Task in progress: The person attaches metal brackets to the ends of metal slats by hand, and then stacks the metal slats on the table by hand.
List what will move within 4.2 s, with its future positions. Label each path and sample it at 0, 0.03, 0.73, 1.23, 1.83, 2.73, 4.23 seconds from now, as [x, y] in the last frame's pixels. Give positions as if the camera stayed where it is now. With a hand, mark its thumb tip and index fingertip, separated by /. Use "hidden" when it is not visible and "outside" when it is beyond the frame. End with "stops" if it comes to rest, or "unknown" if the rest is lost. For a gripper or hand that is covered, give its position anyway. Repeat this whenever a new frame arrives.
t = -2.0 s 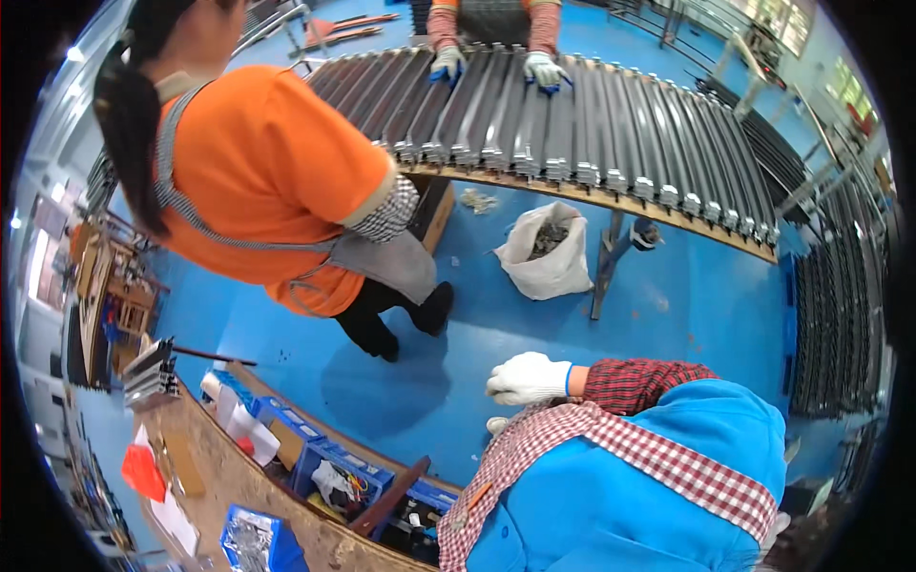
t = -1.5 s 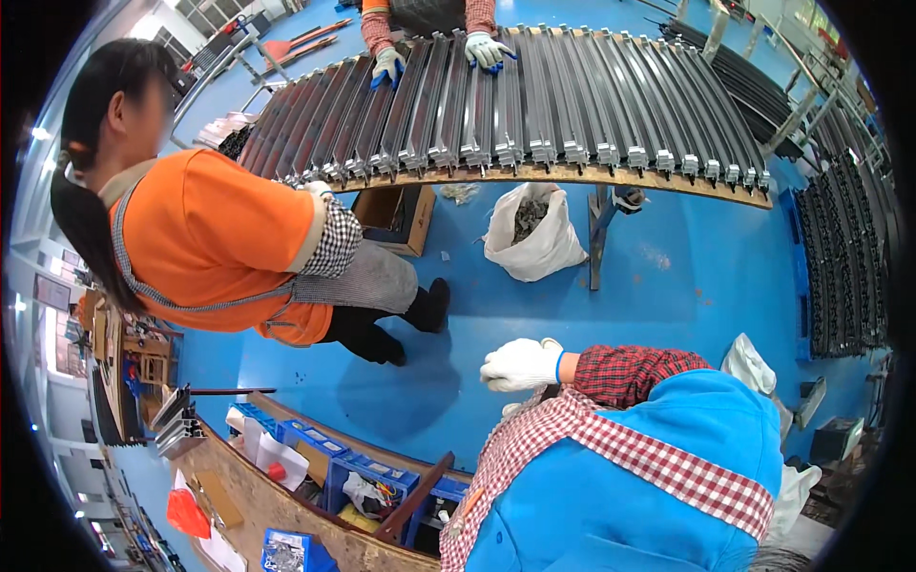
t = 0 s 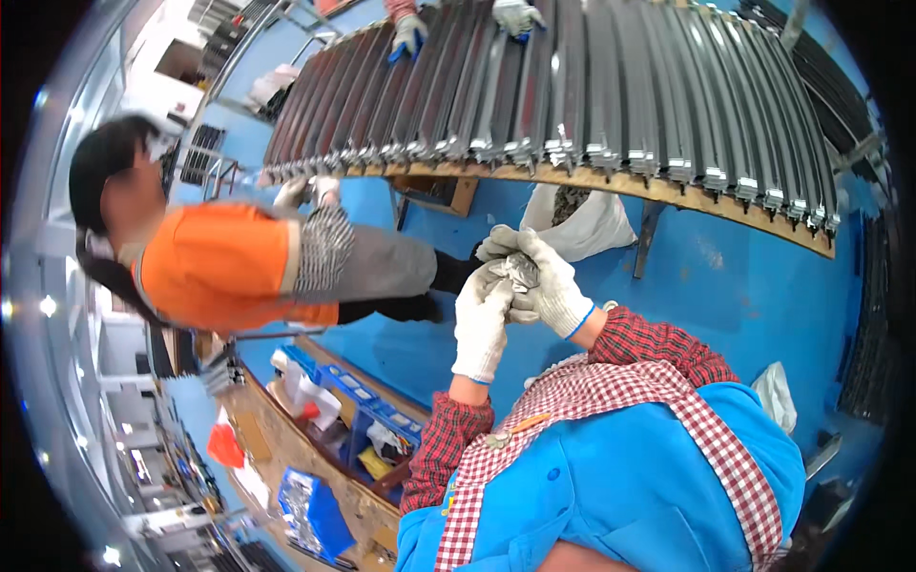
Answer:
handful of small metal brackets: [522, 270] [531, 258] [544, 170] [509, 143] [549, 123] [607, 97] hidden
small metal bracket: hidden hidden hidden [478, 132] [483, 116] [519, 182] hidden
left hand: [506, 283]/[503, 263] [512, 274]/[509, 255] [520, 169]/[514, 143] [477, 139]/[465, 108] [468, 122]/[466, 107] [515, 193]/[513, 195] [471, 77]/[470, 80]
right hand: [530, 235]/[503, 237] [538, 226]/[510, 228] [551, 139]/[532, 138] [508, 118]/[502, 128] [489, 108]/[498, 123] [587, 74]/[584, 85] [568, 87]/[567, 93]

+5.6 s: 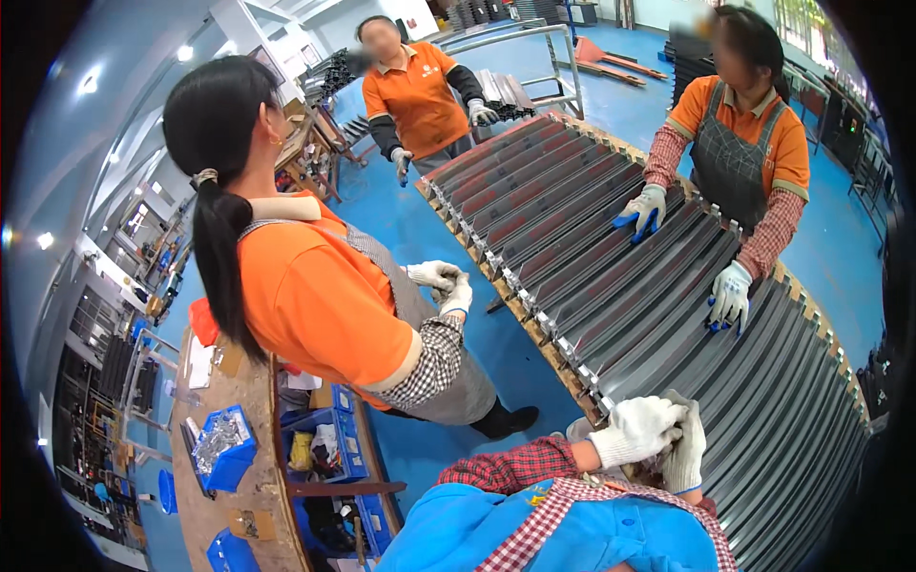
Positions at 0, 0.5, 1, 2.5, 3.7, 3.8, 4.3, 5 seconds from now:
handful of small metal brackets: [666, 446] [663, 425] [660, 403] hidden [655, 304] [655, 298] [653, 294] [643, 315]
left hand: [674, 430]/[679, 417] [666, 399]/[667, 391] [660, 374]/[659, 372] unknown
right hand: [692, 406]/[671, 403] [689, 383]/[668, 380] [677, 372]/[669, 365] [669, 299]/[664, 289] [670, 289]/[666, 279] [669, 290]/[665, 279] [668, 284]/[663, 276] [648, 294]/[640, 284]

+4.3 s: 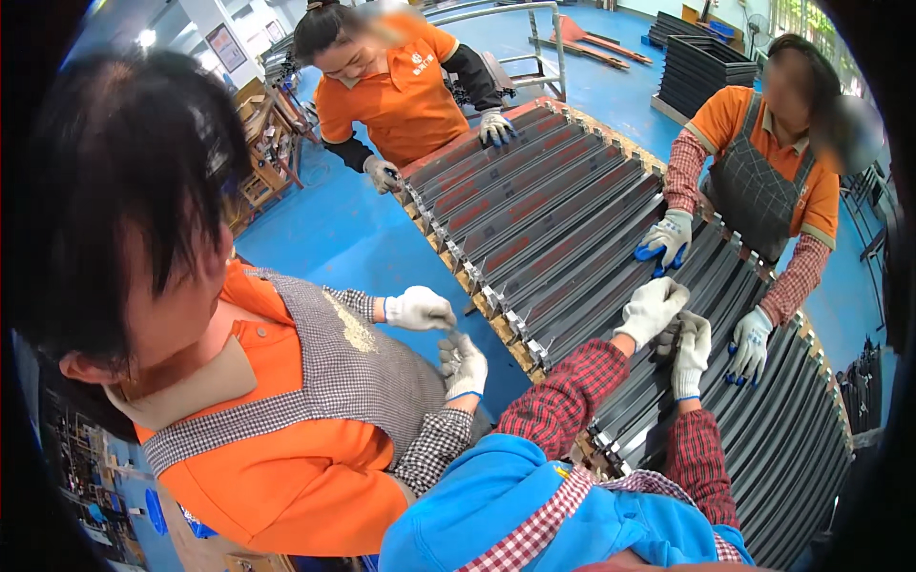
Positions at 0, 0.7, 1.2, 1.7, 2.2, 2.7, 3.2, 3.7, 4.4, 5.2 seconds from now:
handful of small metal brackets: [670, 337] [666, 373] [695, 415] [685, 443] [657, 461] [634, 467] [663, 429] [664, 429] [672, 440] [677, 433]
small metal bracket: hidden hidden [686, 388] [685, 415] [661, 429] [634, 452] [601, 468] [606, 468] hidden hidden
small metal bracket: hidden hidden hidden hidden hidden hidden hidden hidden [633, 437] [571, 444]
left hand: [682, 297]/[677, 299] [656, 361]/[652, 362] [678, 383]/[676, 383] [680, 433]/[684, 403] [652, 444]/[647, 439] [628, 463]/[630, 456] [585, 479]/[583, 472] [596, 479]/[592, 476] [639, 454]/[639, 439] [560, 446]/[561, 443]
right hand: [687, 328]/[682, 318] [675, 352]/[666, 339] [711, 386]/[695, 394] [700, 414]/[681, 414] [662, 438]/[649, 438] [640, 450]/[629, 451] [670, 412]/[660, 418] [672, 412]/[660, 416] [686, 423]/[669, 401] [686, 414]/[669, 414]

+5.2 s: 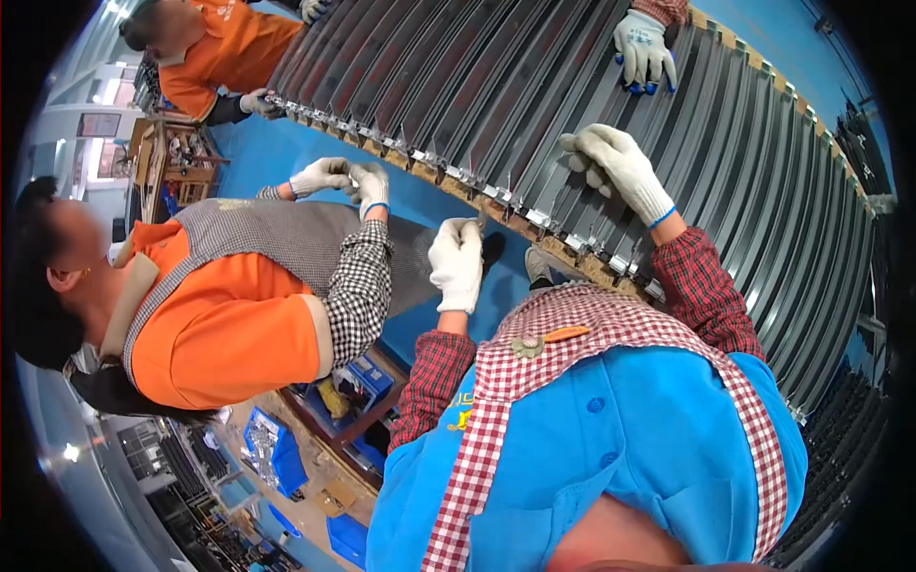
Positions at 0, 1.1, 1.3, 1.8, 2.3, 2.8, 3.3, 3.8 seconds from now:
handful of small metal brackets: [587, 163] [585, 166] [606, 157] [578, 164] [552, 213] [560, 202] [576, 196] [590, 171]
small metal bracket: [481, 220] [504, 199] [504, 201] hidden hidden hidden hidden hidden
small metal bracket: hidden hidden hidden [531, 184] hidden hidden hidden [430, 133]
left hand: [470, 226]/[473, 224] [503, 217]/[501, 213] [493, 213]/[489, 211] [542, 192]/[536, 175] [548, 193]/[554, 186] [534, 182]/[539, 175] [554, 192]/[554, 192] [437, 144]/[436, 128]
right hand: [581, 136]/[566, 146] [584, 140]/[573, 147] [602, 126]/[583, 119] [579, 145]/[556, 125] [546, 188]/[519, 164] [556, 181]/[549, 190] [569, 180]/[565, 186] [583, 148]/[571, 161]

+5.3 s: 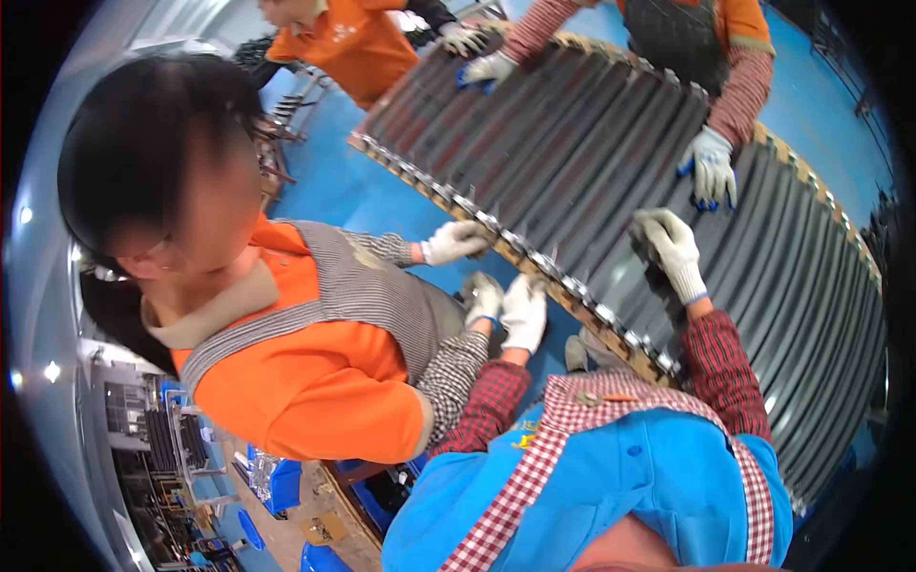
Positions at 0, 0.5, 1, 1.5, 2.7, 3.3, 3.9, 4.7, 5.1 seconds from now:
handful of small metal brackets: [647, 240] [643, 241] [645, 252] [645, 251] [645, 246] [641, 240] [658, 237] [643, 258] [640, 259]
left hand: [539, 288]/[536, 284] [542, 286]/[537, 283] [542, 293]/[537, 293] [542, 296]/[533, 292] [547, 294]/[537, 285] [549, 305]/[531, 279] [549, 301]/[532, 272] [632, 268]/[626, 251] [634, 258]/[628, 254]
right hand: [649, 223]/[638, 217] [648, 229]/[636, 223] [649, 239]/[637, 231] [650, 242]/[639, 233] [649, 235]/[637, 226] [649, 230]/[638, 216] [666, 216]/[667, 187] [641, 237]/[629, 225] [637, 237]/[624, 233]

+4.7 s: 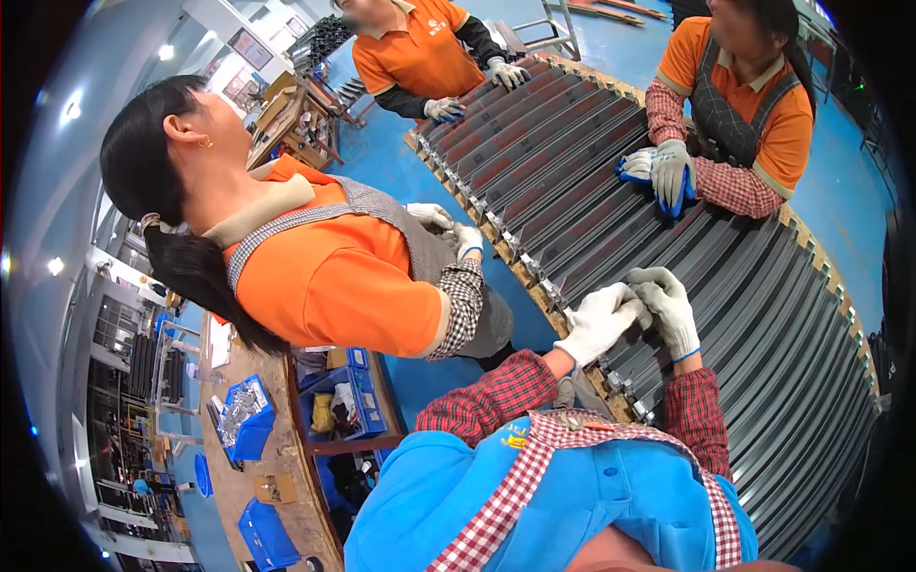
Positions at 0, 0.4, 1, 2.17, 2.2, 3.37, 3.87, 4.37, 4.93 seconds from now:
left hand: [630, 312]/[629, 295] [634, 303]/[630, 300] [636, 301]/[636, 310] [628, 306]/[627, 305] [631, 309]/[632, 308] [558, 298]/[560, 298] [625, 311]/[629, 307] [618, 289]/[634, 286] [627, 286]/[638, 297]
right hand: [645, 285]/[637, 272] [642, 285]/[631, 279] [643, 283]/[631, 279] [640, 289]/[634, 299] [642, 290]/[636, 299] [653, 277]/[630, 296] [656, 281]/[646, 266] [636, 297]/[622, 277] [653, 287]/[641, 259]

